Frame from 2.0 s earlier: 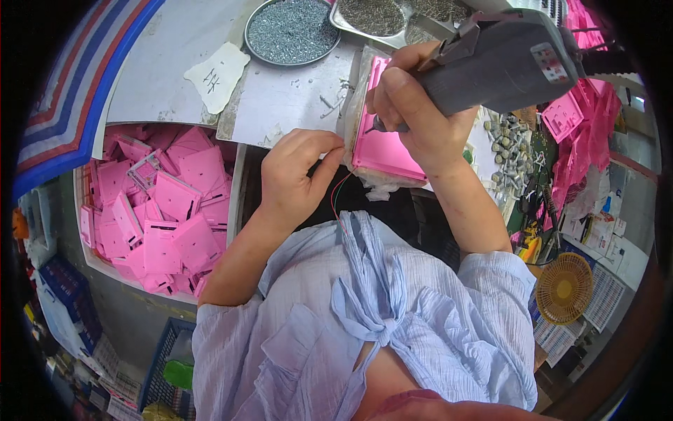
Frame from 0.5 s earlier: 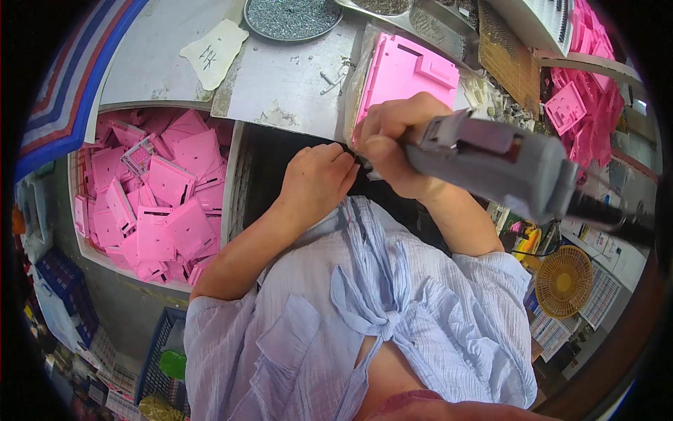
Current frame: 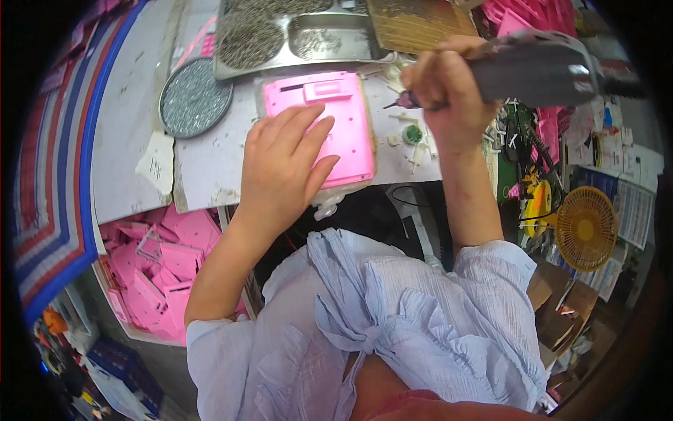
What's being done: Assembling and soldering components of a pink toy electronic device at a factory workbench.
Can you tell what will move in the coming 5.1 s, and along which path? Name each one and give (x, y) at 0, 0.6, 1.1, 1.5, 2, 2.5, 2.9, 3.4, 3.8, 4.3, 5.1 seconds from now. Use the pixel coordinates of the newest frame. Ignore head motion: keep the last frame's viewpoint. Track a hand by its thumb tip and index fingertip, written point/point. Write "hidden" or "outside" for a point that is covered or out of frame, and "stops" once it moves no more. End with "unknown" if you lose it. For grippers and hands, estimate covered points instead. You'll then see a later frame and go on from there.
gray electric screwdriver: (520, 72) (515, 105) (507, 79) (500, 57) (500, 55) (498, 49) (491, 28) (499, 34) outside stops
closed pink toy casing: (321, 132) (321, 132) (321, 136) (160, 296) (165, 292) (145, 293) hidden hidden hidden hidden hidden
open pink toy casing with circuit board: hidden hidden hidden hidden hidden hidden hidden hidden outside (330, 152) (320, 123)
left hand: (328, 159)/(328, 122) (327, 155)/(328, 128) (322, 106)/(311, 79) (156, 314)/(151, 321) (155, 311)/(142, 323) (141, 307)/(151, 311) (107, 173)/(109, 174) outside (146, 42)/(142, 27) (268, 195)/(275, 186) (335, 203)/(346, 170)
right hand: (450, 62)/(443, 42) (412, 93)/(418, 95) (516, 90)/(507, 77) (475, 55)/(448, 42) (452, 62)/(421, 48) (455, 57)/(435, 43) (440, 30)/(438, 3) (439, 34)/(449, 11) (415, 54)/(394, 39) (355, 112)/(331, 107) (356, 222)/(346, 208)

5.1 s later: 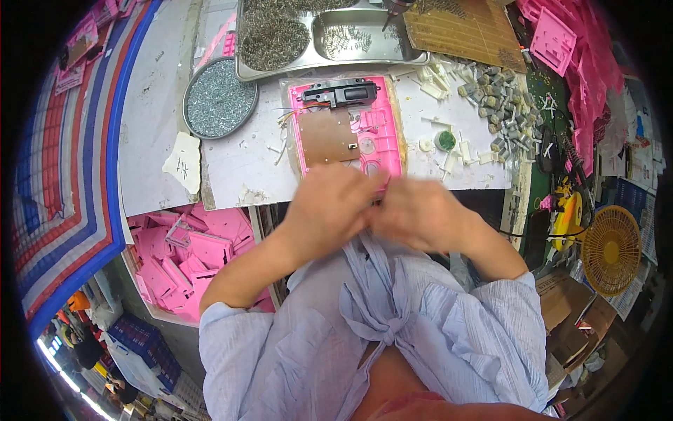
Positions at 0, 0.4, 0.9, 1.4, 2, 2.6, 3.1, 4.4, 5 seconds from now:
open pink toy casing with circuit board: (345, 135) (342, 138) (349, 132) (348, 137) (332, 142) (341, 137) (343, 135) (350, 133) (350, 133)
left hand: (363, 209)/(374, 178) (304, 203)/(298, 202) (317, 216)/(312, 204) (313, 210)/(314, 198) (307, 214)/(304, 202) (317, 206)/(316, 192) (312, 206)/(313, 192) (345, 35)/(340, 29) (362, 30)/(354, 20)
right hand: (382, 230)/(373, 216) (344, 211)/(334, 178) (328, 208)/(327, 192) outside (468, 8)/(463, 1) (376, 176)/(371, 164) (375, 179)/(372, 166) (465, 123)/(470, 113) (460, 128)/(464, 114)

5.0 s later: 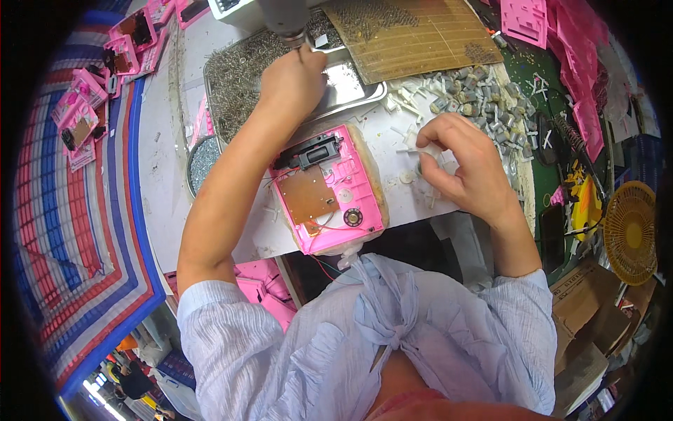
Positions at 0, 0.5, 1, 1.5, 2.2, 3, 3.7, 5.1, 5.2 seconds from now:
white plastic plunger piece: (429, 151) (368, 200) (403, 250) (385, 185) (348, 194) stops
small metal spring: hidden (334, 194) (381, 260) (361, 189) hidden hidden hidden hidden hidden
small gray motor: hidden hidden hidden hidden hidden hidden (392, 201) (460, 203) (461, 203)
left hand: (323, 73)/(314, 65) (318, 195)/(337, 187) (343, 199)/(343, 192) (327, 183)/(323, 181) (324, 187)/(319, 185) (320, 188)/(316, 188) (386, 201)/(384, 205) (402, 14)/(395, 9) (405, 14)/(397, 8)
right hand: (426, 158)/(427, 143) (379, 209)/(360, 195) (412, 261)/(396, 235) (395, 194)/(389, 174) (369, 200)/(358, 187) (395, 174)/(391, 157) (405, 210)/(402, 194) (467, 218)/(456, 183) (468, 216)/(458, 181)

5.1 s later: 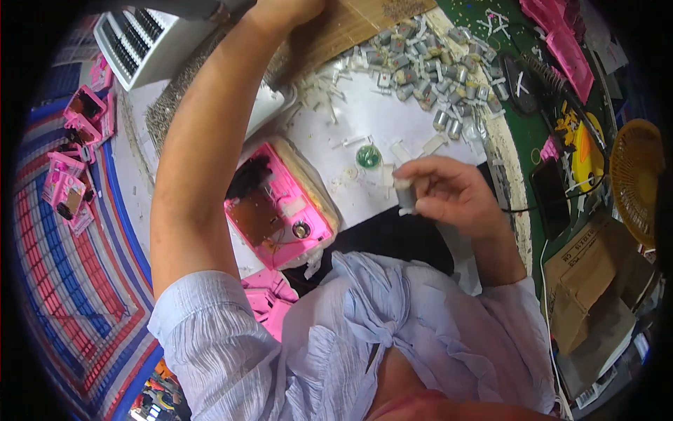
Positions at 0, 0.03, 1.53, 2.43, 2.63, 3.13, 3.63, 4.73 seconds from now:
small gray motor: (405, 194) (407, 194) (312, 218) (308, 235) (305, 244) (301, 235) (326, 180) (274, 188)
left hand: outside outside (313, 237)/(296, 217) (303, 245)/(292, 243) (302, 249)/(289, 246) (300, 243)/(289, 242) (291, 195)/(283, 191) (264, 218)/(256, 219)
right hand: (417, 209)/(396, 171) (419, 207)/(399, 168) (319, 233)/(302, 205) (324, 241)/(304, 225) (319, 251)/(300, 243) (320, 241)/(299, 237) (338, 191)/(323, 173) (284, 186)/(270, 181)

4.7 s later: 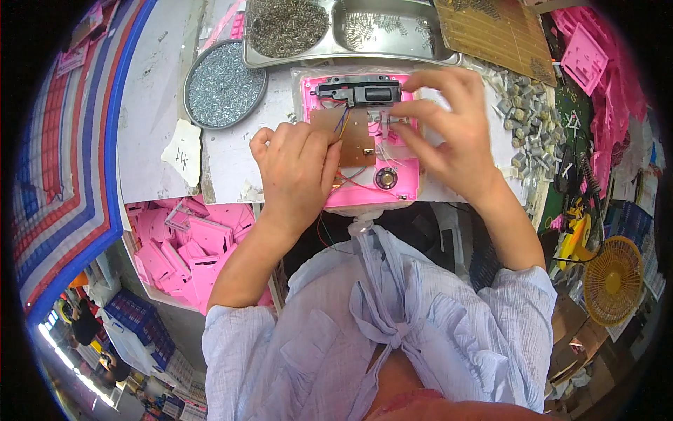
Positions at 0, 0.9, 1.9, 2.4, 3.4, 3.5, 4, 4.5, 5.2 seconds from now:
left hand: (334, 145)/(330, 141) (333, 147)/(326, 144) (323, 142)/(313, 140) (320, 145)/(313, 123) (363, 137)/(370, 109) (365, 127)/(370, 98) (365, 128)/(372, 111) (371, 120)/(372, 112) (361, 118)/(359, 113)
right hand: (400, 127)/(399, 113) (335, 127)/(330, 118) (345, 137)/(340, 125) (358, 129)/(353, 117) (390, 122)/(388, 110) (386, 122)/(381, 111) (383, 128)/(382, 117) (415, 128)/(419, 107) (409, 133)/(411, 114)

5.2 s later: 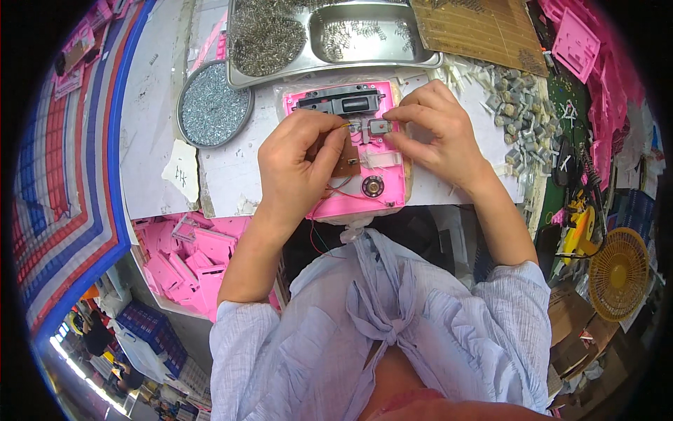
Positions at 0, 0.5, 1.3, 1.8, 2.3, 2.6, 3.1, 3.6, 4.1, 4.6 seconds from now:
black soldering iron: hidden hidden (594, 270) (467, 193) (458, 190) (455, 187) (461, 190) (472, 189) (463, 182) (453, 179)
left hand: (341, 129)/(339, 124) (363, 137)/(358, 130) (370, 141)/(365, 135) (371, 141)/(368, 134) (371, 142)/(371, 133) (371, 142)/(371, 133) (372, 141)/(370, 135) (370, 142)/(371, 134) (367, 130)/(372, 122) (368, 134)/(372, 125)
right hand: (393, 139)/(393, 119) (423, 141)/(420, 115) (600, 242)/(600, 229) (451, 198)/(462, 175) (439, 191)/(449, 169) (437, 189)/(446, 169) (445, 193)/(457, 172) (455, 193)/(471, 173) (445, 185)/(458, 161) (436, 182)/(448, 161)

